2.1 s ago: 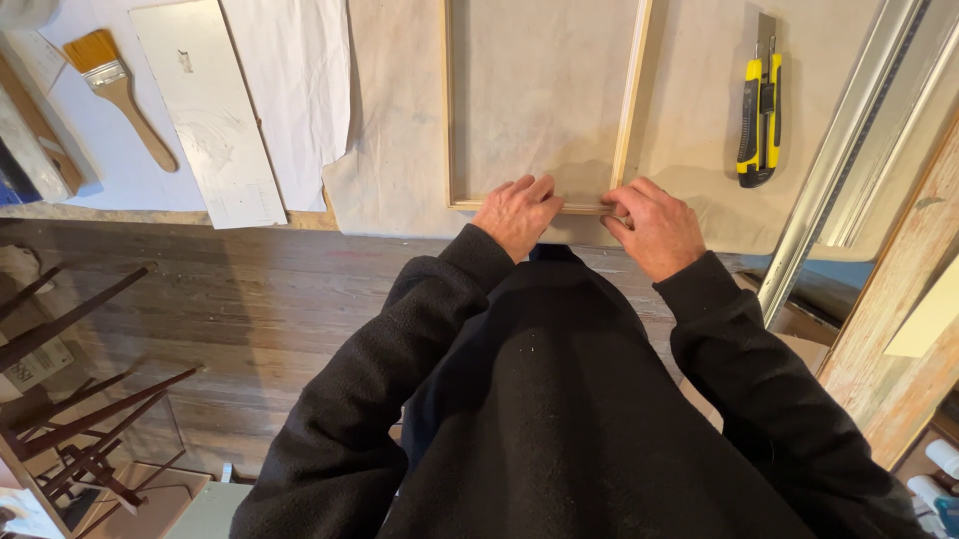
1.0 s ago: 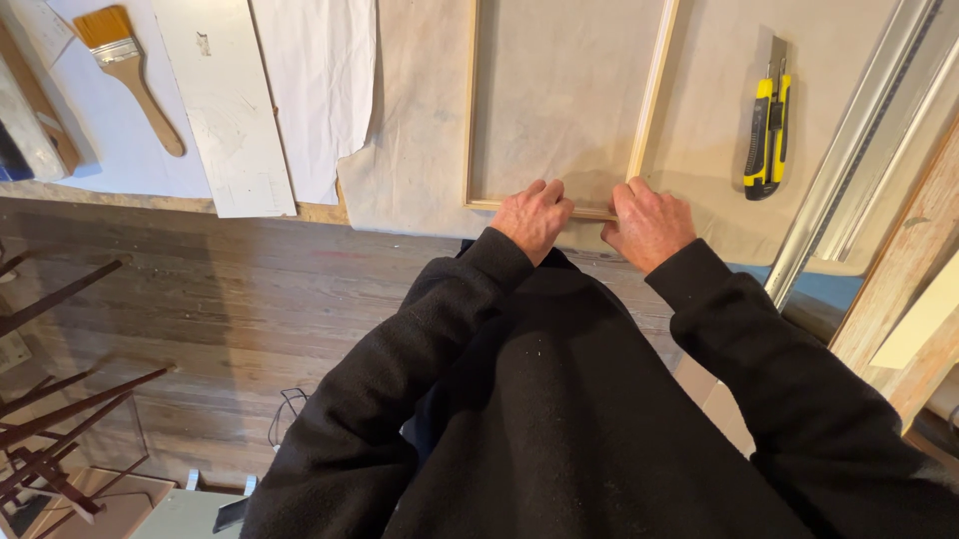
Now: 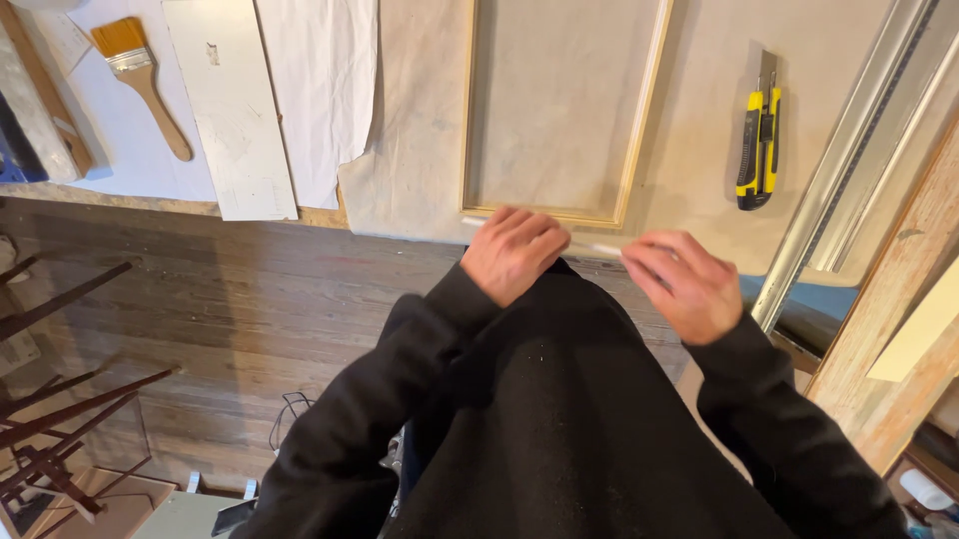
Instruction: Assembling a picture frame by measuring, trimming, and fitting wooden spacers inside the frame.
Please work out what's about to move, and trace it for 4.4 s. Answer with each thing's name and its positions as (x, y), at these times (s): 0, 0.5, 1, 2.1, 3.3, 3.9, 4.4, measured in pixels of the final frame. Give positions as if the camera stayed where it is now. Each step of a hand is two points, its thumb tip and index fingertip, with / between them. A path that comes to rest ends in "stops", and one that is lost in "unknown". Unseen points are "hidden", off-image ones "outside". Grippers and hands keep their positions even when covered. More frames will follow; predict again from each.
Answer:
short white spacer strip: (545, 237) (556, 297) (604, 318) (558, 262) (544, 257) stops
yellow and black utility knife: (758, 139) (758, 139) (758, 139) (758, 139) (416, 286) (382, 274) (384, 274)
left hand: (562, 238)/(555, 242) (559, 306)/(571, 295) (561, 317)/(567, 306) (513, 255)/(520, 251) (312, 287)/(309, 268) (321, 268)/(313, 242) (322, 268)/(316, 241)
right hand: (627, 258)/(627, 250) (658, 321)/(673, 306) (703, 322)/(713, 305) (610, 264)/(608, 260) (358, 297)/(369, 259) (318, 283)/(321, 241) (320, 283)/(322, 241)

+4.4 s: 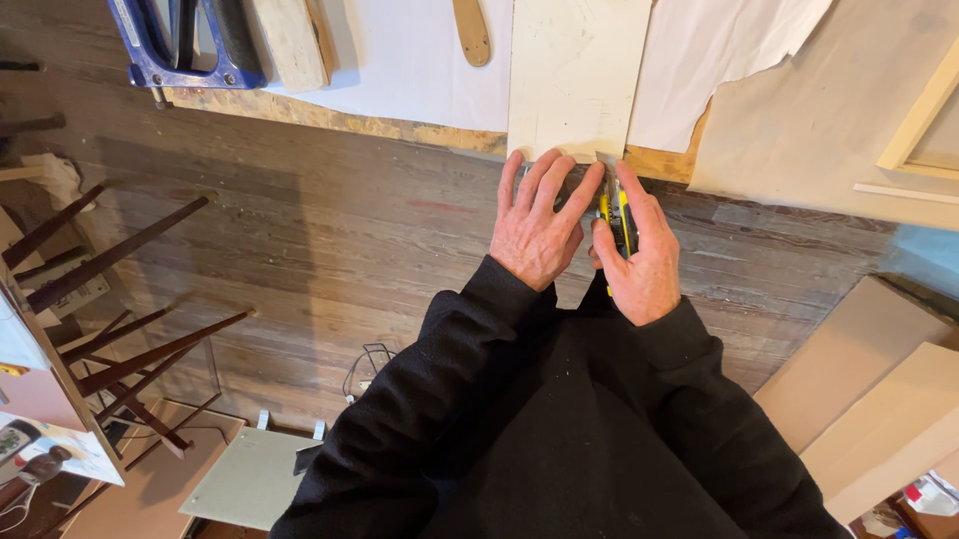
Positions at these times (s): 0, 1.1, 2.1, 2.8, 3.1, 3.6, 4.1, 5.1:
yellow and black utility knife: (617, 219) (614, 217) (639, 237) (858, 260) (860, 256) (860, 256) (858, 255) (857, 284)
left hand: (575, 203)/(602, 163) (572, 200)/(595, 153) (581, 226)/(601, 201) (794, 250)/(846, 204) (788, 246)/(844, 195) (786, 245)/(851, 191) (791, 242)/(855, 188) (756, 252)/(819, 207)
right hand: (597, 221)/(620, 163) (598, 220)/(616, 164) (626, 247)/(650, 183) (840, 256)/(890, 209) (844, 255)/(891, 207) (841, 252)/(888, 206) (838, 252)/(891, 204) (837, 274)/(906, 228)

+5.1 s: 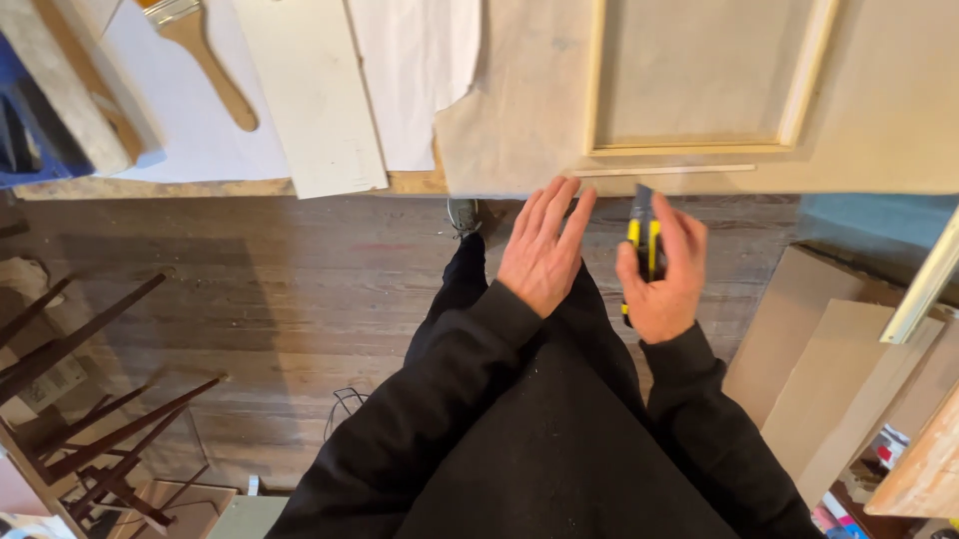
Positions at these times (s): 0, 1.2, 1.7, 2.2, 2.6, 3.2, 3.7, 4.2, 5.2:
yellow and black utility knife: (643, 250) (451, 211) stops
left hand: (575, 234)/(592, 187) (434, 213)/(425, 169) (436, 215)/(422, 168) (439, 218)/(425, 168) (438, 219)/(424, 169) (439, 220)/(425, 169) (440, 220)/(425, 170) (443, 219)/(423, 168) (439, 220)/(412, 166)
right hand: (621, 243)/(657, 195) (438, 215)/(430, 167) stops

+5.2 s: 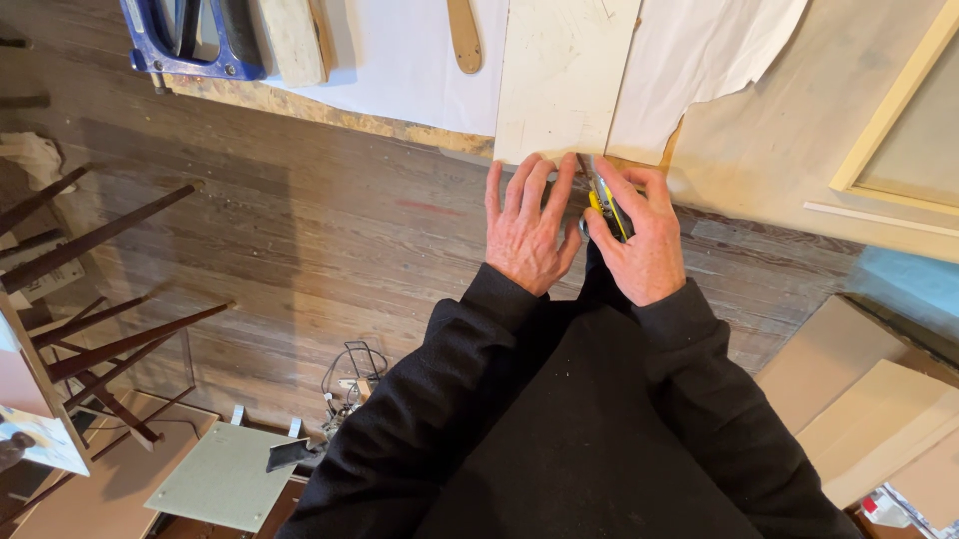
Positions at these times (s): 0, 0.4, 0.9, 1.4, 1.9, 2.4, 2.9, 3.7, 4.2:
yellow and black utility knife: (608, 210) (606, 209) (599, 212) (604, 217) (792, 302) (915, 304) (901, 291) stops
left hand: (573, 218)/(576, 156) (566, 208)/(576, 153) (566, 212)/(566, 157) (574, 222)/(558, 162) (656, 266)/(680, 231) (833, 286)/(882, 242) (829, 279)/(886, 231) (832, 280)/(879, 228) (834, 280)/(893, 226)
right hand: (585, 214)/(596, 160) (584, 215)/(595, 161) (576, 215)/(585, 164) (581, 218)/(593, 168) (774, 294)/(805, 246) (891, 290)/(932, 249) (883, 279)/(922, 238) stops

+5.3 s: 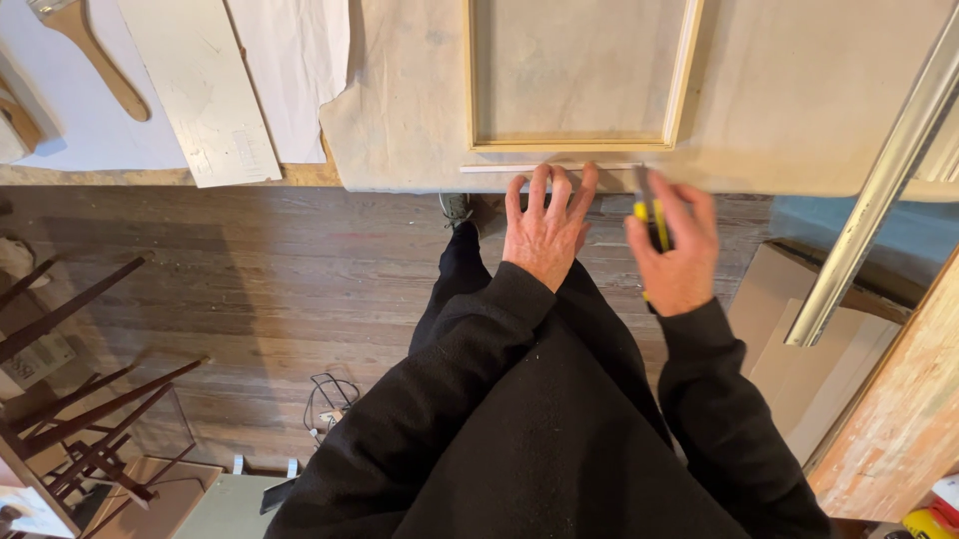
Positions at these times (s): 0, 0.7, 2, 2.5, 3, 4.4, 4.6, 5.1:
short white spacer strip: (553, 168) (564, 167) (553, 158) (559, 165) (557, 172) (471, 231) (261, 430) (7, 537)
yellow and black utility knife: (652, 226) (749, 157) stops
left hand: (579, 220)/(590, 163) (569, 215)/(583, 176) (577, 227)/(585, 185) (551, 196)/(565, 175) (587, 233)/(592, 190) (475, 247)/(474, 224) (363, 339)/(353, 293) (138, 448)/(111, 411)
right hand: (630, 215)/(652, 174) (611, 178)/(609, 174) (523, 165)/(526, 163) (531, 165)/(527, 166) (534, 163)/(532, 165) (514, 269)/(523, 265) (296, 367)/(287, 375) (85, 453)/(46, 454)

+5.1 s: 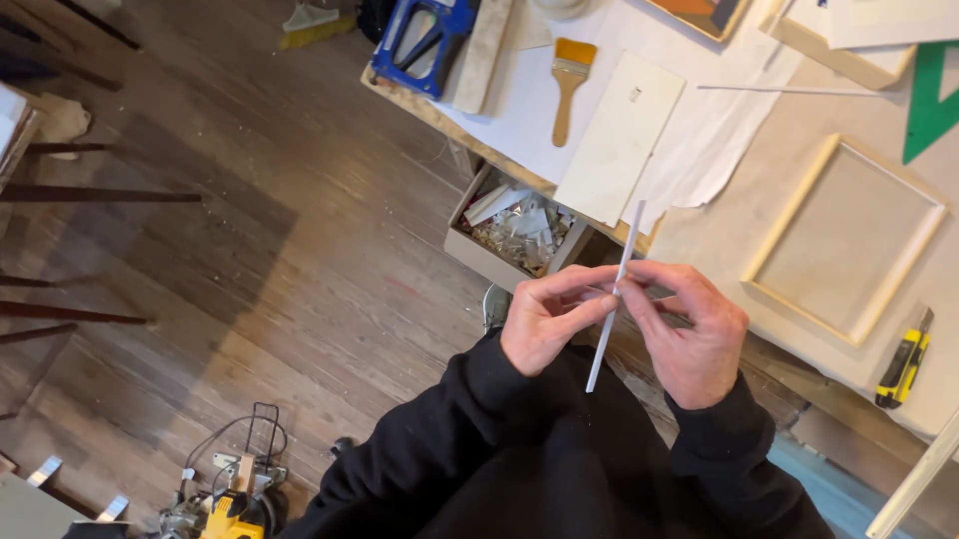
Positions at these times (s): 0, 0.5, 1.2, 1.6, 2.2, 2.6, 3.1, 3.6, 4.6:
short white spacer strip: (616, 295) (564, 273) (556, 270) (558, 268) (559, 273) (560, 274) (561, 277) (551, 279) (510, 253)
left hand: (617, 300)/(619, 267) (566, 282)/(561, 251) (557, 278)/(552, 247) (561, 276)/(555, 245) (561, 279)/(556, 247) (562, 283)/(559, 250) (564, 284)/(561, 252) (551, 282)/(545, 249) (510, 261)/(506, 238)
right hand: (620, 280)/(628, 263) (562, 262)/(566, 245) (552, 257)/(560, 239) (557, 257)/(563, 238) (565, 258)/(570, 245) (566, 261)/(570, 246) (563, 260)/(579, 236) (555, 250)/(559, 240) (563, 306)/(568, 287)

